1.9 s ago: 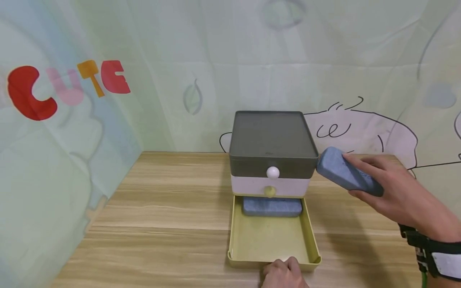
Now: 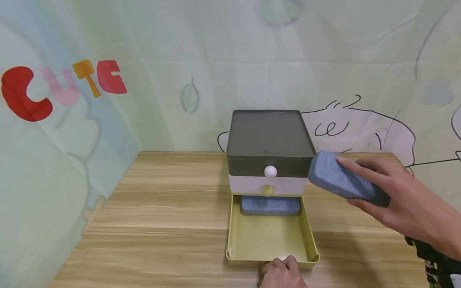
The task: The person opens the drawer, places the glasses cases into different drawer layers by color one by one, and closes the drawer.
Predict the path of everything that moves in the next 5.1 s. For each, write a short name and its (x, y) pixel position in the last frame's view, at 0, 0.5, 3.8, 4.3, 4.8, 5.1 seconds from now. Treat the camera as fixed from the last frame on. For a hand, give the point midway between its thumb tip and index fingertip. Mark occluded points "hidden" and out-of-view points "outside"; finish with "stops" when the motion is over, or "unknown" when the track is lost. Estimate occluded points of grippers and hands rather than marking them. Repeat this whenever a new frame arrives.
blue glasses case: (348, 178) (336, 186) (272, 223) (272, 226) (271, 230) (271, 231)
right hand: (336, 185) (324, 191) (259, 226) (257, 229) (256, 232) (257, 233)

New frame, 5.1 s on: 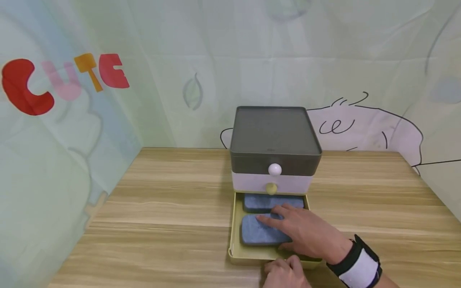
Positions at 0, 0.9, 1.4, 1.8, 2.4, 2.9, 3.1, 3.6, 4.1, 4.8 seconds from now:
left hand: (284, 271) (283, 270) (281, 269) (279, 268) (280, 268) (279, 269) (279, 267) (277, 255) (276, 252) (277, 250)
right hand: (259, 232) (258, 235) (256, 225) (277, 189) (303, 160) (302, 161) stops

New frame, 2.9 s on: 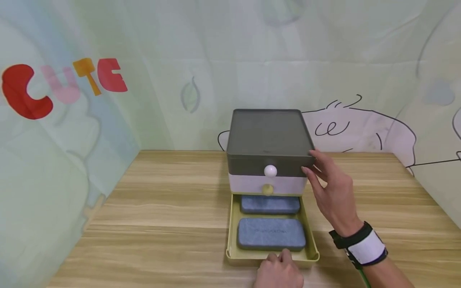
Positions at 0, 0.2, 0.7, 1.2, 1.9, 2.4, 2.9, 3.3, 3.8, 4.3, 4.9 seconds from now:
blue glasses case: (272, 233) (272, 233) (271, 226) (271, 225) (271, 224) (270, 219) (270, 215) (270, 212) (269, 208) (268, 206) (269, 203)
yellow plastic drawer: (271, 230) (272, 229) (271, 226) (271, 225) (271, 223) (271, 220) (270, 217) (270, 215) (269, 213) stops
left hand: (275, 269) (275, 267) (274, 256) (272, 252) (273, 250) (271, 248) (270, 240) (268, 239) (264, 235) (264, 232) (262, 227)

